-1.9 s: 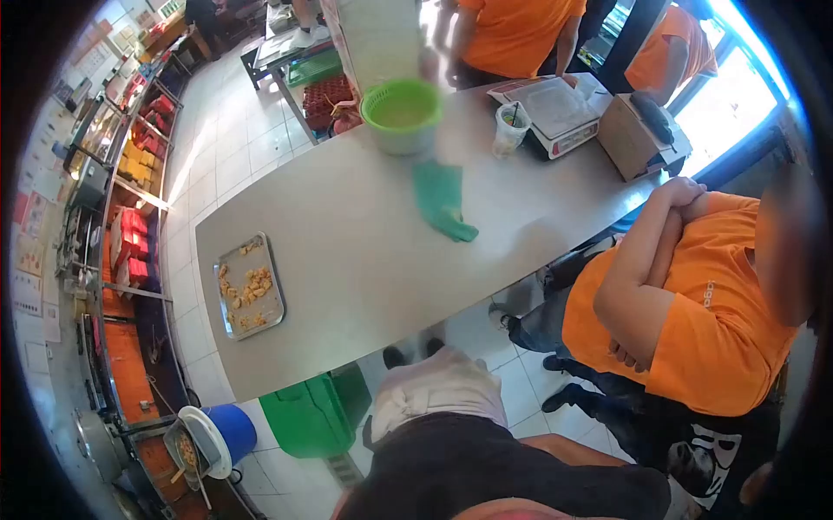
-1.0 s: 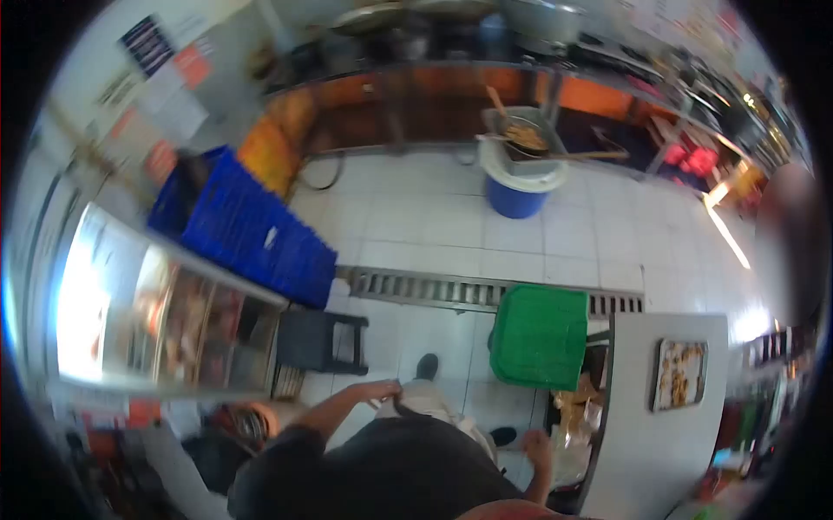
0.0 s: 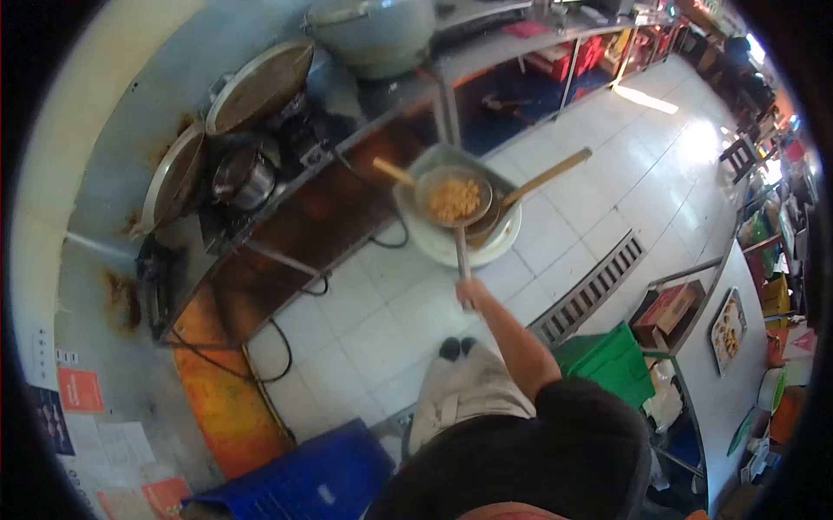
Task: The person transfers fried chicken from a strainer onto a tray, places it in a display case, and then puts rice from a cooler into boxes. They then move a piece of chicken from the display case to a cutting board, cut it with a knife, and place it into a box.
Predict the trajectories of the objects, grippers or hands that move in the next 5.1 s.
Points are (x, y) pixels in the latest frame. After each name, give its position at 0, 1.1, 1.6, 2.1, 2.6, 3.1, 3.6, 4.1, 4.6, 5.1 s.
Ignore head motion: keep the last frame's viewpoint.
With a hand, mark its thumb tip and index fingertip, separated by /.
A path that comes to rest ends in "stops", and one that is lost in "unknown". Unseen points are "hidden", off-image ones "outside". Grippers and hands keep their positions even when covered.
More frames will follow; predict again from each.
long-handled wire strainer: (454, 199) (730, 277) (747, 352) (745, 358) (747, 354) (747, 357) (750, 354) (755, 349) (761, 349) (770, 357)
batch of fried chicken pieces: (454, 199) (726, 271) (741, 351) (738, 354) (737, 342) (732, 340) (730, 336) stops
left hand: (404, 452)/(407, 448) (609, 300)/(607, 299) (718, 307)/(718, 301) (722, 310)/(723, 303) (730, 297)/(731, 294) (732, 293)/(732, 288) (732, 295)/(732, 290) (730, 295)/(731, 292) (727, 293)/(728, 292) (672, 283)/(671, 284)
right hand: (457, 285)/(458, 289) (670, 390)/(669, 392) (689, 384)/(688, 389) (692, 376)/(690, 384) (696, 374)/(695, 381) (694, 380)/(694, 386) (699, 385)/(698, 390) (701, 395)/(702, 399) (704, 401)/(705, 406) (703, 394)/(702, 399)

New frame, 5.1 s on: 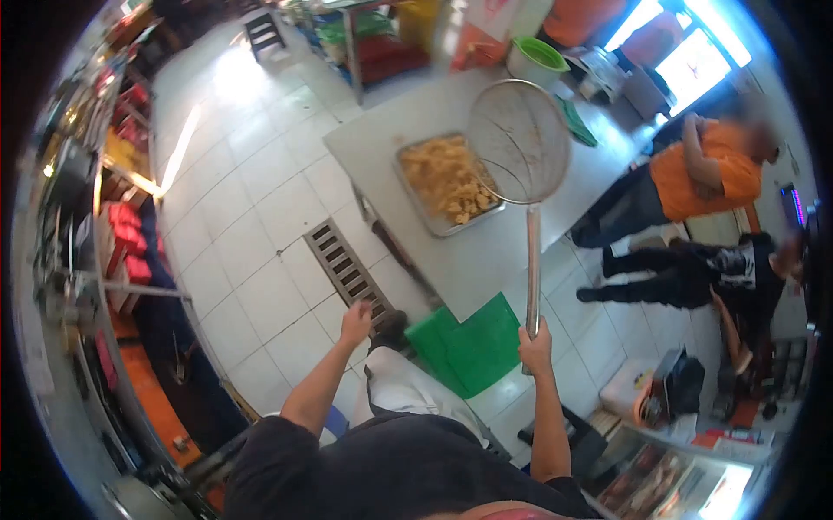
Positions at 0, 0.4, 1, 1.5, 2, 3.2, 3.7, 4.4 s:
long-handled wire strainer: (519, 146) (332, 351) (290, 500) (282, 488) hidden hidden hidden hidden
rectangular metal tray: (448, 182) (448, 182) (448, 182) (448, 182) (448, 184) (323, 91) (194, 77) (137, 87)
batch of fried chicken pieces: (446, 179) (446, 179) (446, 179) (446, 179) (450, 181) (327, 92) (197, 77) (138, 88)
left hand: (368, 311)/(368, 305) (374, 462)/(373, 454) (446, 514)/(449, 509) (358, 511)/(362, 502) (280, 349)/(284, 345) (286, 113)/(289, 113) (169, 101)/(171, 102) (127, 110)/(126, 111)
right hand: (524, 328)/(530, 326) (515, 416)/(517, 406) (363, 510)/(367, 507) (351, 433)/(344, 431) (471, 231)/(475, 228) (382, 114)/(393, 115) (217, 60)/(219, 61) (148, 66)/(149, 68)

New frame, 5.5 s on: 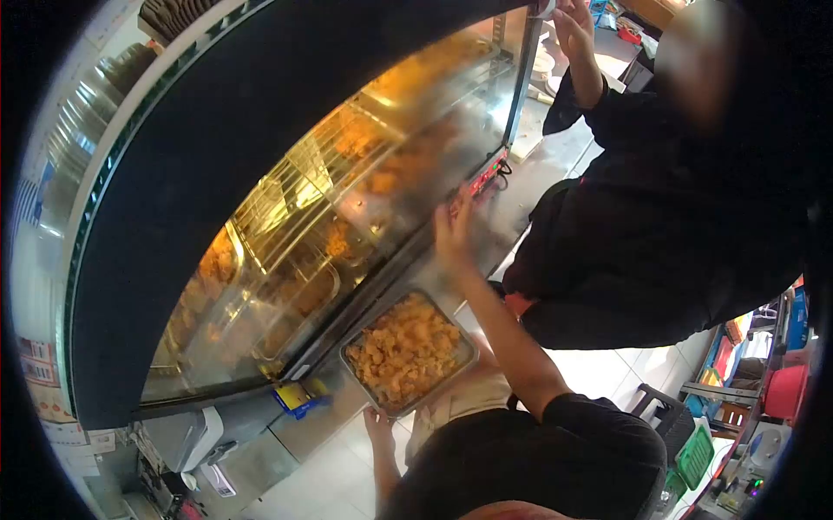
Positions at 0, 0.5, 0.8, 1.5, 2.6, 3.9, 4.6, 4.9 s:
rectangular metal tray: (407, 352) (408, 354) (405, 355) (403, 357) (400, 380) (424, 397) (421, 387) (407, 364)
batch of fried chicken pieces: (407, 351) (408, 351) (403, 354) (401, 355) (400, 379) (424, 398) (420, 385) (405, 361)
sliding glass door: (429, 149) (429, 149) (407, 156) (326, 235) (294, 250) stops
left hand: (382, 411)/(378, 406) (381, 410)/(376, 406) (381, 408)/(375, 403) (381, 407)/(374, 403) (378, 410)/(378, 406) (424, 387)/(421, 378) (380, 389)/(376, 380) (372, 410)/(366, 399)
right hand: (441, 212)/(461, 193) (437, 193)/(455, 171) (474, 134)/(492, 121) (402, 212)/(409, 188) (431, 303)/(434, 307) (455, 334)/(457, 330) (450, 325)/(451, 328) (447, 268)/(443, 286)

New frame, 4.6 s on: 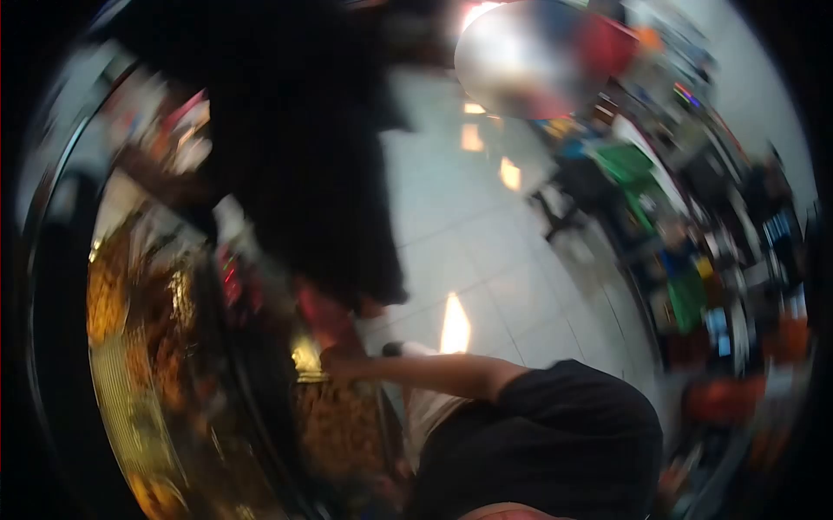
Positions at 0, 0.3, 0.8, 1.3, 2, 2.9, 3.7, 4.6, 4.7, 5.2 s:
rectangular metal tray: (345, 432) (347, 424) (343, 424) (341, 424) (322, 408) (215, 356) (122, 328) (124, 391) (127, 402) (137, 416)
batch of fried chicken pieces: (342, 432) (344, 424) (342, 423) (339, 424) (322, 408) (207, 348) (117, 324) (123, 394) (126, 403) (136, 417)
left hand: (372, 457)/(363, 456) (391, 473)/(378, 473) (382, 479)/(378, 478) (382, 476)/(377, 476) (333, 485)/(329, 477) (203, 431)/(190, 416) (144, 380)/(130, 375) (261, 439)/(215, 432) (269, 453)/(225, 447) (262, 493)/(234, 491)
right hand: (315, 377)/(323, 377) (253, 358)/(267, 368) (324, 370)/(325, 373) (329, 376)/(321, 372) (353, 354)/(348, 348) (297, 303)/(292, 296) (146, 268)/(145, 262) (107, 361)/(112, 362) (111, 371)/(117, 374) (135, 387)/(145, 387)

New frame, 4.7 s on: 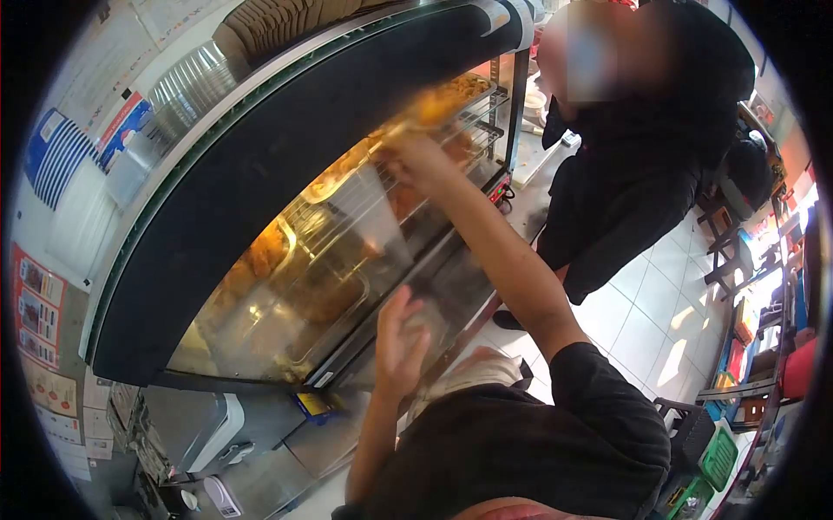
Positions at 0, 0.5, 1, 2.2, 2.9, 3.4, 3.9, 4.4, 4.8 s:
batch of fried chicken pieces: (351, 164) (344, 179) (343, 164) stops
sliding glass door: (319, 257) (319, 257) (319, 257) (382, 210) (426, 162) stops
left hand: (425, 335)/(404, 292) (373, 343)/(358, 317) (286, 315)/(244, 314) (402, 258)/(349, 241) (459, 238)/(439, 220) (638, 422)/(655, 401) (478, 444)/(470, 444) (492, 456)/(492, 454) (478, 457)/(479, 455)
right hand: (383, 139)/(384, 146) (386, 171)/(390, 182) (454, 333)/(450, 328) (565, 434)/(562, 437) (594, 428)/(591, 433) (643, 401)/(624, 394) (615, 388)/(614, 382) (586, 377)/(586, 383) (532, 390)/(525, 382)

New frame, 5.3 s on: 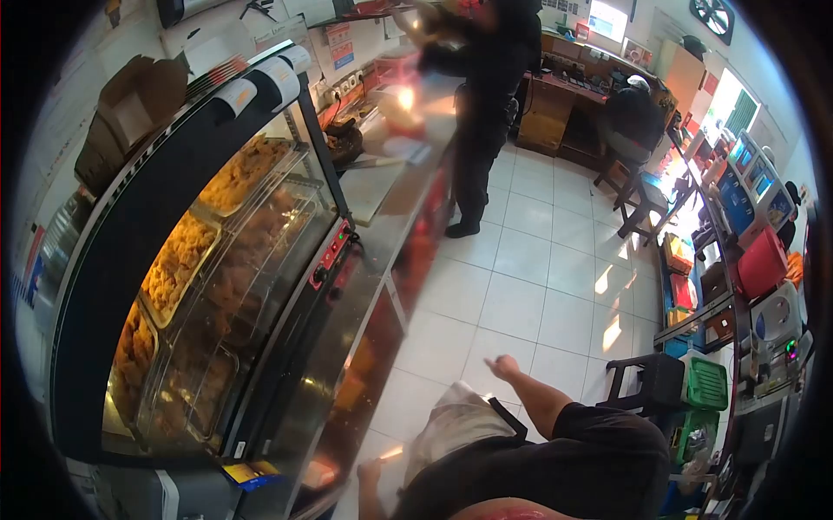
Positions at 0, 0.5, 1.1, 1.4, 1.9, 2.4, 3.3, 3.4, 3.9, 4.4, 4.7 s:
left hand: (378, 462)/(382, 458) (404, 370)/(396, 358) (442, 229)/(434, 208) (403, 275)/(399, 271) (396, 275)/(391, 277) (412, 255)/(408, 252) (404, 289)/(400, 284) (392, 292)/(388, 287) (397, 318)/(393, 315) (382, 329)/(375, 323) (379, 335)/(369, 327)
right hand: (485, 361)/(496, 371) (515, 317)/(525, 323) (416, 200)/(408, 213) (431, 208)/(427, 216) (496, 266)/(496, 272) (463, 261)/(463, 264) (478, 317)/(479, 315) (501, 353)/(499, 357) (496, 344)/(491, 349) (496, 358)/(495, 363) (497, 361)/(495, 362)

